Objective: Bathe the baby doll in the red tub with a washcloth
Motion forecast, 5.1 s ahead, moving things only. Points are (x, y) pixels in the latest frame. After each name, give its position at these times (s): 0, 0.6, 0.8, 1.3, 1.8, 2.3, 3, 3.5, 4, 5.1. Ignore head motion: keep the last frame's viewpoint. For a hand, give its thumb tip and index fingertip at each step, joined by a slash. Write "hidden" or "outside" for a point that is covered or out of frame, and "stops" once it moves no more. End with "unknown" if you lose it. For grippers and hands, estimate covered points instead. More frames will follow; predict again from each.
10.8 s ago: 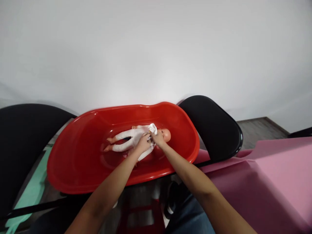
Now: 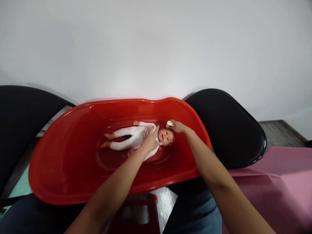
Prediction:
small white washcloth: hidden hidden (169, 126) (166, 126) (169, 126) (167, 131) (172, 133) stops

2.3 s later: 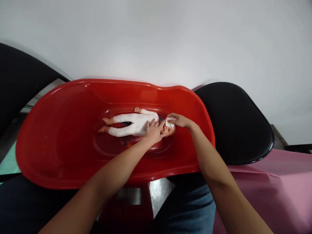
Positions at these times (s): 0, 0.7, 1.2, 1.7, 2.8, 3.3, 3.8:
right hand: (168, 121)/(167, 118) (177, 130)/(177, 125) (175, 129)/(173, 119) (174, 128)/(171, 119) (174, 127)/(170, 119) (172, 125)/(171, 120) (170, 123)/(171, 118)

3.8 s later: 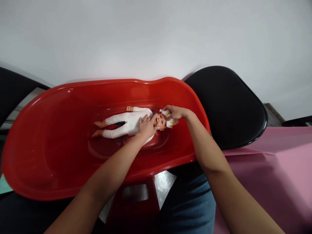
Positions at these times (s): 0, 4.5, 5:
small white washcloth: (169, 118) (166, 101) (165, 105)
right hand: (164, 117)/(164, 112) (168, 105)/(168, 104) unknown

